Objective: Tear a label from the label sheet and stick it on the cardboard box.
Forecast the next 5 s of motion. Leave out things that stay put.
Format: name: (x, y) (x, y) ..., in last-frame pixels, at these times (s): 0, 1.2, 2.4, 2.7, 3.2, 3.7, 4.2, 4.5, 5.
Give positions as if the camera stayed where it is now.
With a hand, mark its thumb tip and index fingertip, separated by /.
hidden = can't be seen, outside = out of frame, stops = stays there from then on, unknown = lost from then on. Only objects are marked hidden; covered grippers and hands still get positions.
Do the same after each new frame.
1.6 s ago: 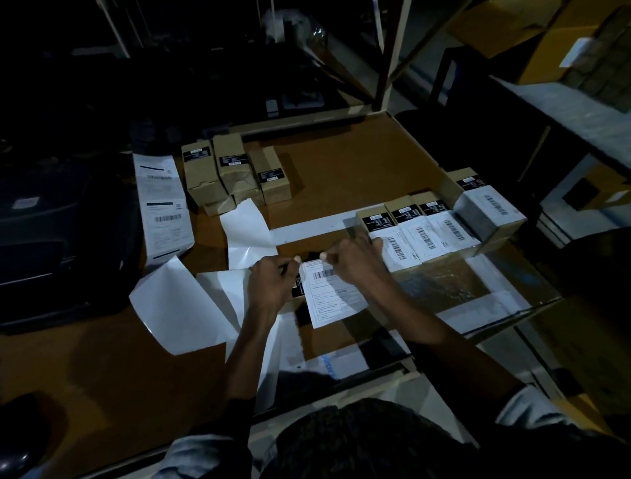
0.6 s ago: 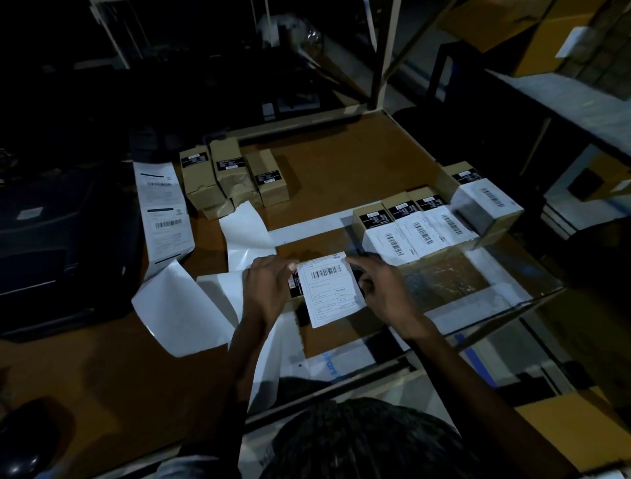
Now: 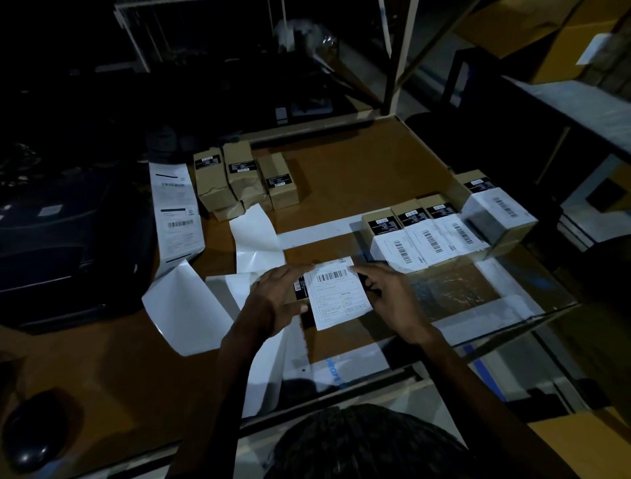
small cardboard box: (304, 288) (322, 264) (321, 254) (318, 254) (320, 258) (317, 257) (320, 258) (323, 256) (325, 255)
white barcode shipping label: (336, 292) (324, 252) (321, 244) (317, 243) (318, 248) (316, 252) (323, 250) stops
left hand: (307, 304)/(309, 265) (298, 265)/(312, 234) (316, 262)/(316, 236) (316, 264)/(322, 232) (320, 262)/(320, 236) (320, 264)/(320, 232) (314, 269)/(312, 252) (314, 269)/(305, 265) (324, 255)/(309, 257)
right hand: (371, 299)/(354, 267) (349, 262)/(351, 255) (335, 275)/(335, 233) (334, 270)/(323, 235) (337, 261)/(324, 233) (340, 273)/(329, 235) (345, 271)/(335, 254) (346, 267)/(337, 261) (351, 263)/(340, 242)

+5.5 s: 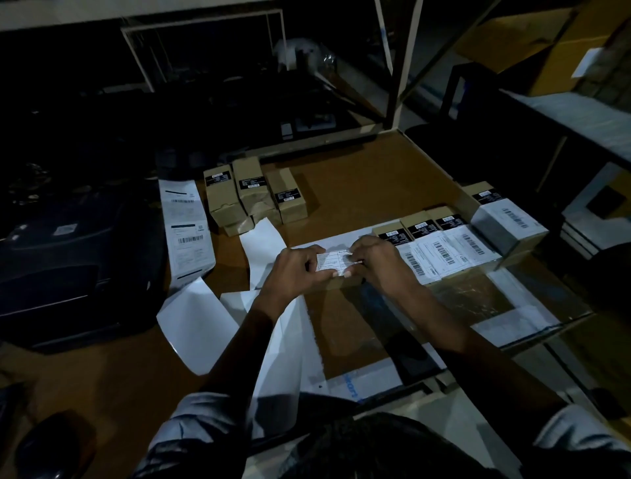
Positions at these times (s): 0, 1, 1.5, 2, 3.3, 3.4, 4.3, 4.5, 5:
small cardboard box: (334, 269) (337, 269) (335, 269) (328, 262) (320, 261) (322, 262) (325, 260) (329, 259) (339, 283)
white barcode shipping label: (335, 262) (338, 261) (336, 263) (332, 256) (323, 256) (327, 256) (330, 255) (332, 255) (345, 280)
left hand: (337, 272)/(318, 272) (339, 275)/(320, 276) (321, 282)/(320, 263) (328, 278)/(301, 243) (321, 273)/(300, 243) (326, 279)/(299, 243) (326, 280)/(300, 243) (328, 282)/(301, 241) (339, 312)/(311, 237)
right hand: (349, 271)/(349, 256) (353, 275)/(356, 271) (371, 278)/(357, 265) (354, 270)/(362, 250) (305, 276)/(310, 249) (329, 262)/(332, 239) (322, 272)/(325, 246) (341, 259)/(349, 236) (351, 282)/(369, 252)

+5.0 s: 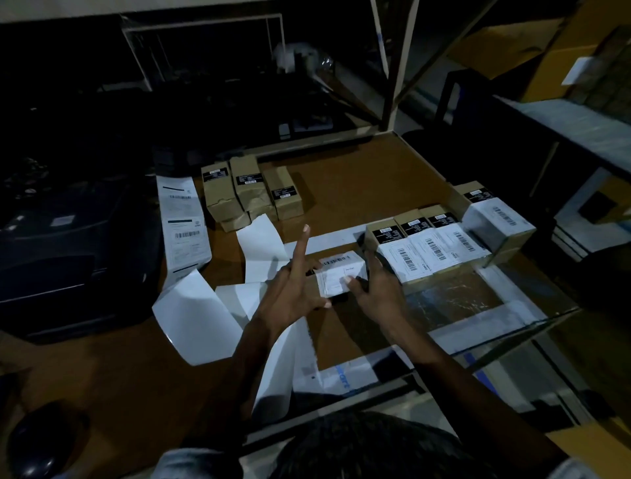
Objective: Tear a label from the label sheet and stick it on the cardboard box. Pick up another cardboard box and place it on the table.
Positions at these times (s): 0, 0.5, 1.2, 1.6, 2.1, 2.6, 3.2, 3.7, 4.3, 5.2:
small cardboard box: (333, 277) (328, 284) (331, 285) (330, 284) (333, 283) (339, 291) (354, 261) (445, 223) (450, 225) (459, 223)
white barcode shipping label: (339, 274) (336, 277) (338, 280) (338, 280) (339, 280) (345, 291) (368, 264) (459, 232) (469, 232) (472, 226)
left hand: (333, 305)/(306, 229) (335, 303)/(303, 235) (337, 299)/(322, 265) (335, 299)/(323, 263) (335, 300)/(324, 264) (333, 305)/(335, 266) (342, 270)/(333, 217) (387, 277)/(379, 239) (404, 282)/(399, 259) (337, 244)/(333, 233)
right hand: (345, 276)/(362, 248) (321, 294)/(327, 264) (351, 289)/(366, 262) (349, 282)/(365, 256) (353, 294)/(370, 267) (352, 315)/(379, 246) (378, 297)/(397, 253) (456, 253)/(491, 229) (476, 249)/(515, 233) (368, 265)/(372, 236)

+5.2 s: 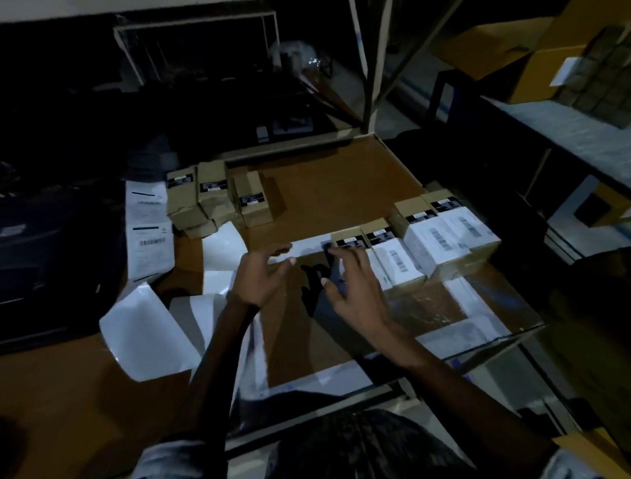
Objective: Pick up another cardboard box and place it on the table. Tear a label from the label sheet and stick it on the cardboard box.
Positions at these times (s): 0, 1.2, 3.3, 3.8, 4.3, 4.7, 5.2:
small cardboard box: (214, 189) (215, 184) (286, 315) stops
white barcode shipping label: (150, 249) (150, 249) (150, 249) (150, 249) (150, 249) (150, 249) (157, 266)
long white label sheet strip: (148, 333) (148, 333) (148, 333) (209, 331) (198, 331) (205, 345) (212, 347)
left hand: (292, 257)/(291, 245) (219, 202)/(202, 184) unknown
right hand: (324, 279)/(329, 250) (218, 159)/(222, 154) (302, 316)/(321, 280) (224, 309)/(217, 299) (143, 288)/(148, 309) (151, 311)/(149, 306) (166, 313)/(159, 302)

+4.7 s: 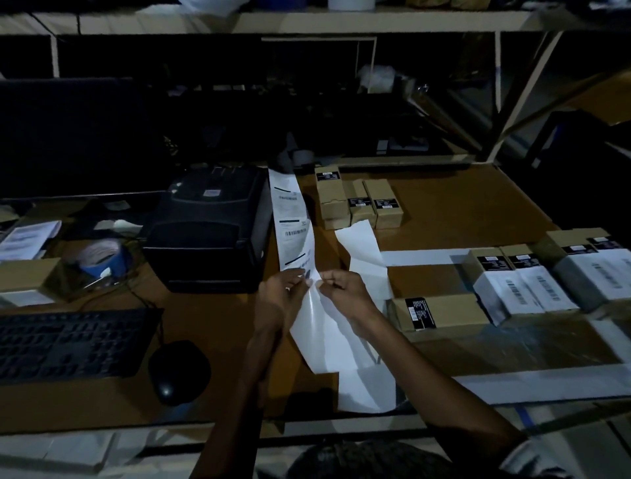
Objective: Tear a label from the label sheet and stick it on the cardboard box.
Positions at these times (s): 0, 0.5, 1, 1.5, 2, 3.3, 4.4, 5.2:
white barcode shipping label: (295, 242) (298, 245) (305, 249) (307, 245) (309, 233) (309, 223) (343, 212) (411, 259)
long white label sheet strip: (323, 326) (330, 329) (327, 330) (323, 326) (318, 306) (323, 297) (358, 317) (314, 276)
left hand: (307, 278)/(303, 270) (333, 286)/(323, 272) (327, 274)/(328, 276) (319, 259)/(319, 263) (313, 232)/(312, 241) (303, 222)/(304, 225) (346, 228)/(343, 223) (434, 250)/(419, 232)
right hand: (317, 282)/(312, 277) (330, 287)/(324, 275) (329, 280)/(324, 272) (333, 276)/(327, 273) (309, 283)/(322, 264) (328, 250)/(330, 252) (371, 193)/(349, 227) (448, 271)/(441, 275)

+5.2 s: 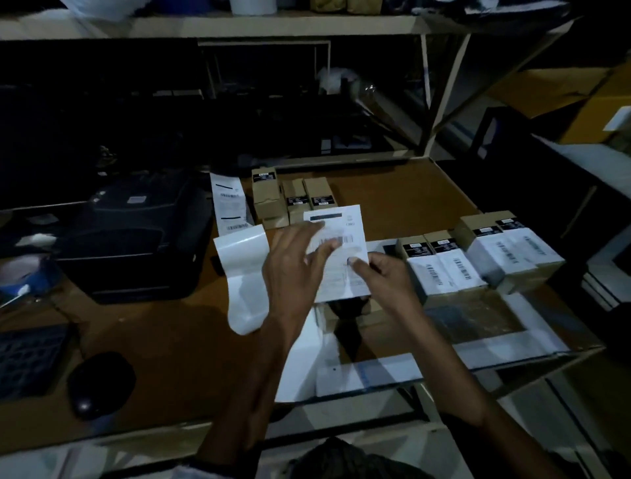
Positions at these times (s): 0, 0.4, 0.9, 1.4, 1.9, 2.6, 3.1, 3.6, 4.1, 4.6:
white barcode shipping label: (338, 252) (388, 287) (393, 275) (370, 302) (379, 300) stops
left hand: (331, 240)/(318, 224) (380, 249)/(375, 253) (389, 233)/(385, 236) (369, 261)/(363, 269) (373, 266)/(365, 272) (373, 270)/(365, 274) (373, 273)/(365, 275) (373, 274)/(364, 276) (373, 276)/(365, 277) (380, 284)/(367, 280)
right hand: (353, 259)/(348, 264) (400, 295)/(398, 291) (398, 299)/(396, 306) (380, 316)/(378, 321) (387, 317)/(386, 322) (386, 319)/(385, 324) (386, 320)/(385, 324) (387, 321)/(385, 324) (386, 320)/(386, 327) (386, 320)/(388, 321)

